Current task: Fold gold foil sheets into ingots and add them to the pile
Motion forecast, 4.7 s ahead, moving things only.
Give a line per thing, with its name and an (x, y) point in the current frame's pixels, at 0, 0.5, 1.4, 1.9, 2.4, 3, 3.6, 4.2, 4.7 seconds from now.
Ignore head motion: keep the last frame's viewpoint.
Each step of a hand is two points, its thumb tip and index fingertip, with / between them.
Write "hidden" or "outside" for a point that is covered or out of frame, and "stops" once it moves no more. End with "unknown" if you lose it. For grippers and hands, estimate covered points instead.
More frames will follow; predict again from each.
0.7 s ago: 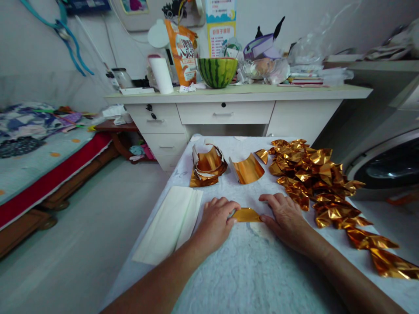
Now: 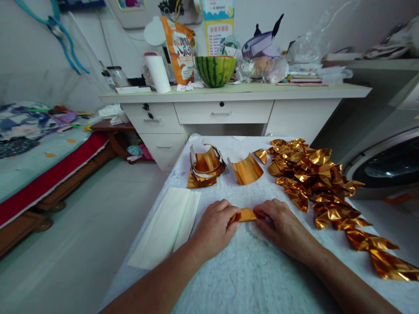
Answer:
gold foil piece folded into an ingot: (247, 215) (246, 214) (243, 219) (250, 218) (251, 216) (253, 222) (255, 223) (254, 227) (254, 229)
left hand: (236, 223)/(243, 219) (236, 216)/(241, 218) (230, 215)/(235, 215) (239, 219)/(240, 211) (238, 214)/(238, 211) (240, 226)/(239, 221) (242, 228)/(239, 222) (246, 230)/(240, 223) (247, 235)/(239, 227)
right hand: (258, 219)/(255, 220) (259, 220)/(255, 219) (259, 219)/(258, 226) (265, 211)/(268, 216) (269, 222)/(264, 218) (273, 225)/(271, 224) (271, 226)/(270, 223) (270, 230)/(269, 227) (269, 230)/(269, 227)

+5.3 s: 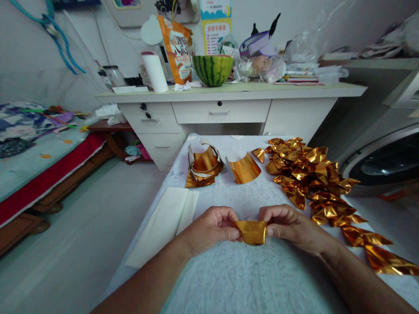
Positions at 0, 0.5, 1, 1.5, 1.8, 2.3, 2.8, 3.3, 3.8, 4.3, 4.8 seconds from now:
gold foil piece folded into an ingot: (252, 232) (253, 232) (251, 227) (249, 216) (251, 216) (246, 218) stops
left hand: (244, 236)/(237, 229) (245, 229)/(239, 228) (241, 222)/(236, 219) (234, 223)/(243, 227) (244, 230)/(245, 228) (234, 217)/(239, 216) (231, 216)/(237, 217) (236, 213)/(239, 218) (236, 212)/(239, 220) (235, 213)/(238, 220) (233, 213)/(238, 217)
right hand: (266, 231)/(266, 232) (267, 233)/(269, 234) (263, 227)/(266, 226) (259, 210)/(258, 209) (258, 210)/(261, 214) (256, 216)/(256, 220) stops

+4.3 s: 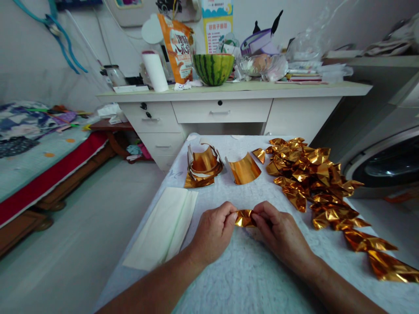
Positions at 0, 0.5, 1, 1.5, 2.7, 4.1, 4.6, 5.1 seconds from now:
gold foil piece folded into an ingot: (244, 218) (242, 219) (245, 221) (245, 215) (272, 189) hidden hidden hidden
left hand: (234, 214)/(237, 222) (232, 214)/(237, 218) (237, 214)/(238, 223) (235, 211)/(236, 212) (235, 210)/(237, 210) (237, 215)/(238, 214) (237, 216)/(239, 216) (234, 214)/(236, 217)
right hand: (254, 216)/(254, 220) (254, 217)/(253, 222) (254, 218)/(251, 220) (257, 217)/(256, 218) (290, 201)/(284, 203) (299, 196)/(292, 196) (246, 194)/(245, 194) (238, 185)/(237, 186)

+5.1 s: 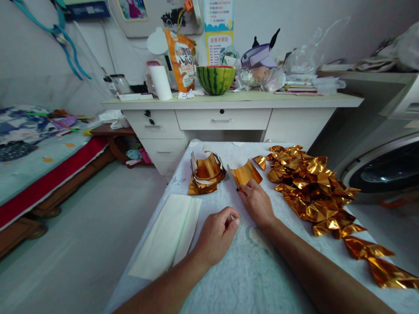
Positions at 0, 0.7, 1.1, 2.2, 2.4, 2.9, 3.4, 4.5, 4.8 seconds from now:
gold foil sheet with white back: (246, 176) (246, 177) (247, 178) (251, 219) (250, 220) (251, 224) (251, 229) (253, 228) (254, 222)
left hand: (237, 221)/(240, 224) (238, 223)/(240, 226) (238, 223)/(240, 226) (236, 226)/(235, 230) (237, 229)/(235, 232) (243, 233)/(240, 241) (226, 219)/(225, 205) (227, 220)/(229, 219) (225, 216)/(228, 202)
right hand: (241, 191)/(239, 193) (243, 188)/(244, 193) (250, 188)/(249, 195) (269, 225)/(272, 232) (269, 221)/(273, 230) (272, 211)/(267, 206) (265, 213)/(263, 216) (279, 209)/(279, 212) (283, 218)/(282, 217)

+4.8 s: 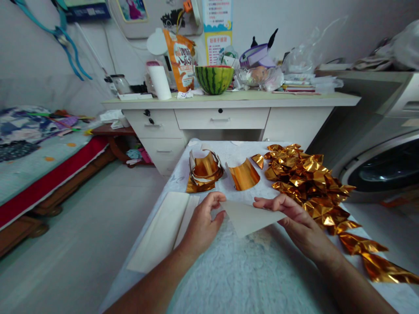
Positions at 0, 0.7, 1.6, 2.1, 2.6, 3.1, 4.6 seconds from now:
gold foil sheet with white back: (249, 217) (245, 231) (240, 234) (240, 234) (248, 228) (250, 225) (250, 229)
left hand: (222, 213)/(225, 200) (229, 245)/(238, 244) (227, 231)/(229, 220) (227, 230)/(228, 226) (238, 228)/(235, 226) (235, 224)/(233, 226) (231, 220)/(231, 227)
right hand: (278, 214)/(277, 213) (266, 228)/(261, 236) (256, 228)/(250, 213) (255, 228)/(251, 220) (257, 221)/(262, 227) (259, 218)/(264, 224) (258, 214)/(264, 226)

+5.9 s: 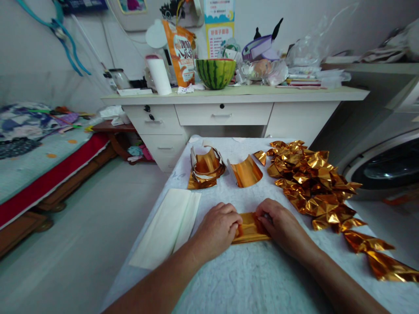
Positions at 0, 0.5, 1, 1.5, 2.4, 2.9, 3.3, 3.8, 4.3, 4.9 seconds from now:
gold foil sheet with white back: (249, 228) (244, 229) (243, 229) (246, 228) (251, 228) (249, 229) (249, 221) (247, 216) (247, 222) (246, 220)
left hand: (235, 224)/(241, 230) (238, 238)/(241, 229) (236, 245)/(240, 229) (235, 245)/(240, 228) (234, 246)/(248, 230) (241, 256)/(245, 234) (240, 232)/(242, 238) (237, 225)/(237, 234) (239, 238)/(238, 239) (236, 233)/(235, 239)
right hand: (264, 217)/(260, 221) (249, 229)/(255, 230) (238, 235)/(250, 226) (242, 237)/(252, 209) (278, 232)/(267, 200) (268, 243)/(261, 240) (261, 230)/(260, 238) (261, 224)/(261, 232) (258, 231)/(254, 236) (258, 230)/(258, 237)

